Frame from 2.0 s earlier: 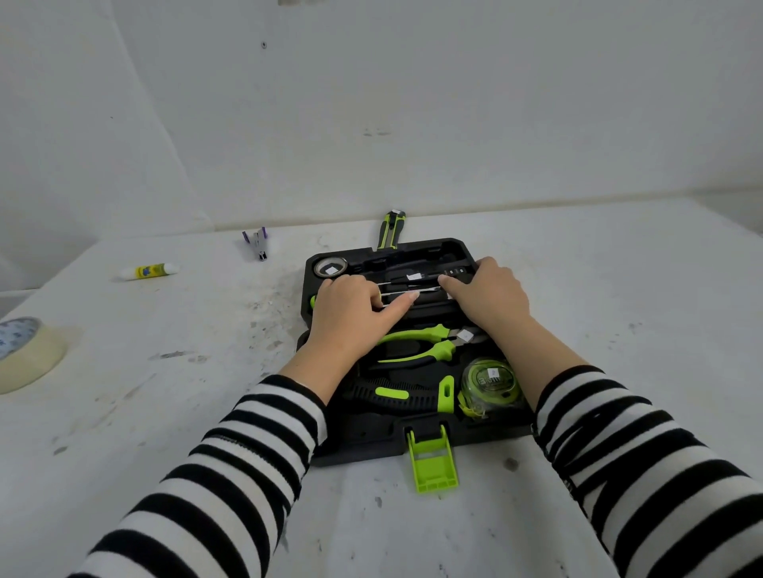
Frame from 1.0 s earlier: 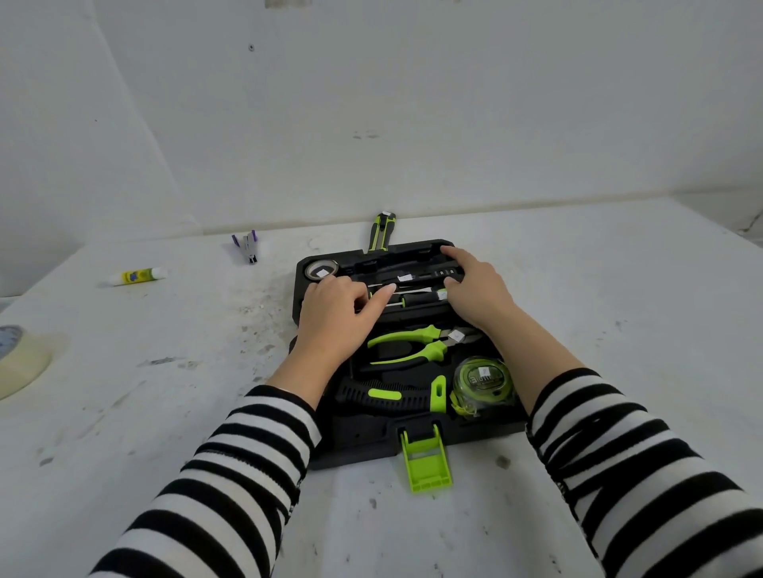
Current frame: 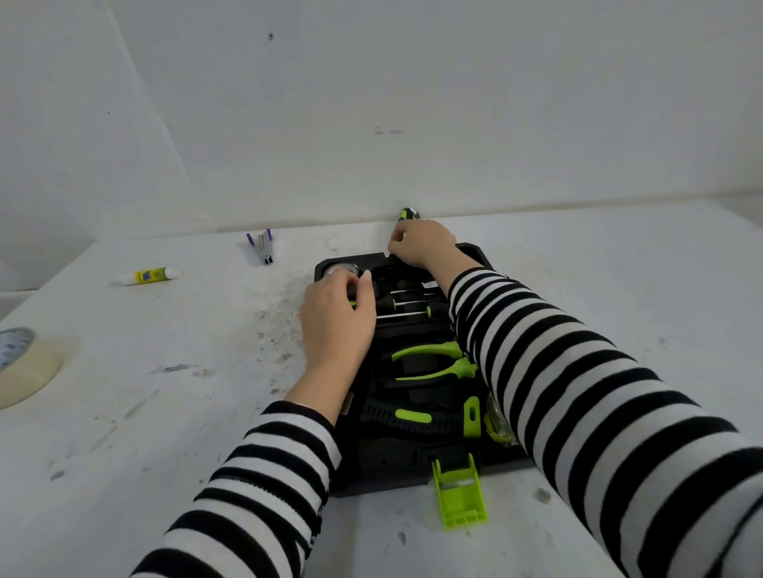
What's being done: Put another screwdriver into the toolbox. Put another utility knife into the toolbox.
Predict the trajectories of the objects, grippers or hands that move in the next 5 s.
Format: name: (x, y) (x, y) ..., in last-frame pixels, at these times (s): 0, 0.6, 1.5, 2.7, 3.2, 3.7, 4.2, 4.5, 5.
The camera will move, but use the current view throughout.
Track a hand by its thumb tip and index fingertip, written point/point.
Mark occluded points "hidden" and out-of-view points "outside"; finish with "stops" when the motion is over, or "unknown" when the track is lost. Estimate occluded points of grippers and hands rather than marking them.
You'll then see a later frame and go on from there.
green and black utility knife: (407, 219) (468, 206) (452, 339) (456, 307) (433, 305) (428, 306) (430, 301) (439, 304) (438, 296)
left hand: (362, 272)/(361, 288) (349, 257)/(359, 287) (385, 331)/(362, 312) (420, 332)/(356, 304) (417, 311)/(353, 303) (408, 307)/(388, 287) (410, 300)/(394, 296) (418, 287)/(385, 303) (411, 289)/(382, 269)
right hand: (396, 245)/(392, 246) (425, 232)/(445, 197) (432, 326)/(453, 292) (450, 276)/(521, 233) (458, 271)/(488, 256) (464, 280)/(469, 276) (454, 275)/(487, 271) (460, 276)/(481, 283) (457, 279)/(487, 275)

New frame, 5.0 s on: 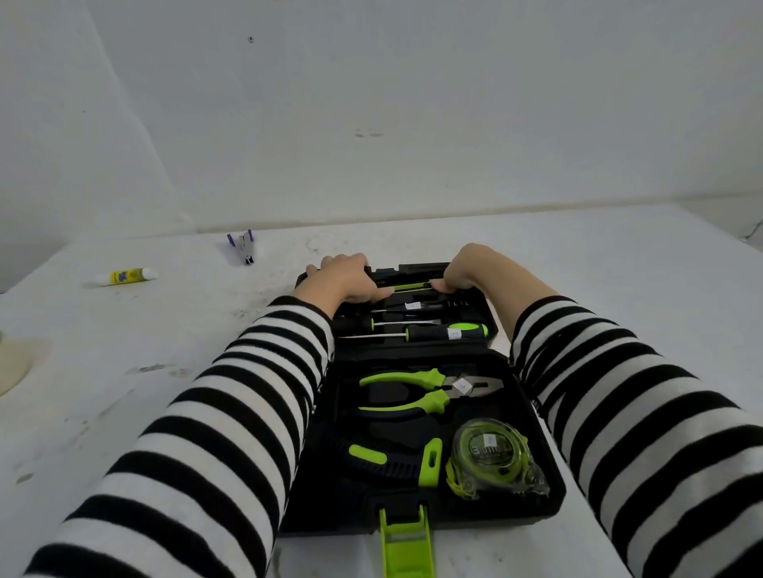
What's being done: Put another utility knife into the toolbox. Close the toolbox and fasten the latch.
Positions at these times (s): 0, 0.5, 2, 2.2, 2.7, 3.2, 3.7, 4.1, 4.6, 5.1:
black toolbox with green latch: (407, 381) (407, 381) (401, 372) (397, 369) (395, 373) (389, 369) (380, 348) (388, 336) (402, 395) (397, 394)
left hand: (391, 287)/(362, 268) (393, 286)/(364, 267) (297, 239)/(283, 250) (298, 240)/(282, 248) (280, 247)/(266, 253) (291, 242)/(260, 237) (267, 228)/(256, 237) (272, 225)/(255, 211) (242, 292)/(254, 322) (312, 343)/(302, 355)
right hand: (435, 276)/(465, 273) (427, 283)/(467, 273) (439, 319)/(455, 284) (440, 317)/(458, 280) (435, 303)/(449, 283) (439, 305)/(466, 280) (425, 289)/(455, 274) (448, 281)/(466, 258) (528, 262)/(494, 286) (502, 331)/(484, 296)

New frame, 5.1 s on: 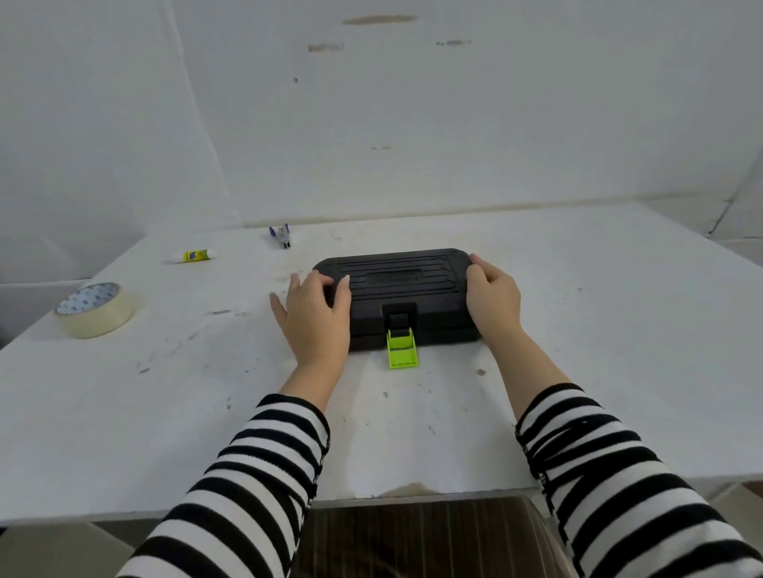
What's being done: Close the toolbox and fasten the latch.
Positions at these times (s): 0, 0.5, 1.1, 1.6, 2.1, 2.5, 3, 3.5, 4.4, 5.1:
black toolbox with green latch: (398, 297) (393, 282) (391, 271) (390, 271) (390, 272) (391, 270) (391, 263) (392, 262) (390, 261) (397, 259)
left hand: (342, 278)/(334, 290) (391, 279)/(366, 256) (385, 265)/(363, 248) (391, 298)/(365, 248) (387, 289)/(364, 247) (387, 288)/(363, 248) (400, 279)/(364, 246) (399, 275)/(364, 247) (402, 270)/(365, 248) (337, 222)/(327, 226)
right hand: (474, 272)/(464, 254) (414, 275)/(424, 265) (384, 323)/(400, 265) (397, 300)/(406, 262) (395, 319)/(413, 263) (399, 304)/(428, 302) (411, 303)/(407, 302) (396, 292)/(411, 303) (399, 305)/(421, 254) (323, 292)/(347, 255)

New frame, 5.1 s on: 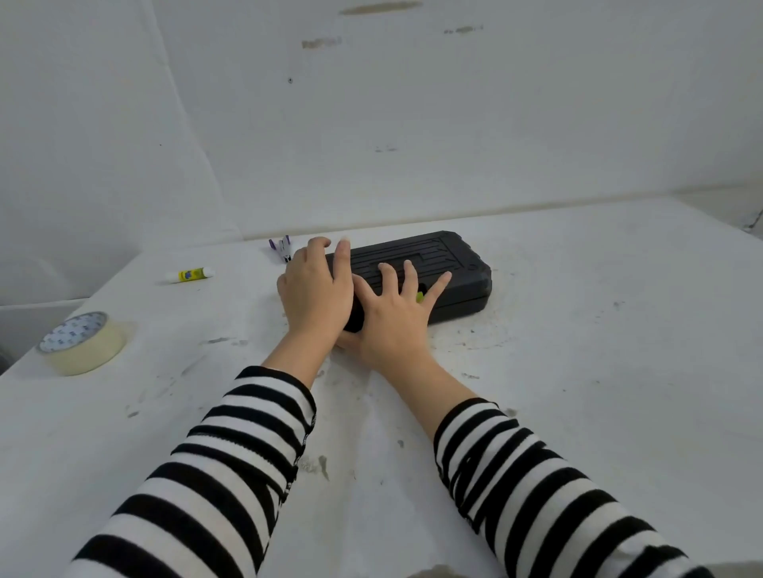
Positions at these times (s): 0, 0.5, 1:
black toolbox with green latch: (408, 279) (472, 236) (520, 209)
left hand: (340, 242)/(329, 244) (399, 220)/(385, 222) (431, 202)/(419, 206)
right hand: (326, 322)/(352, 275) (412, 263)/(435, 228) (462, 231)/(491, 202)

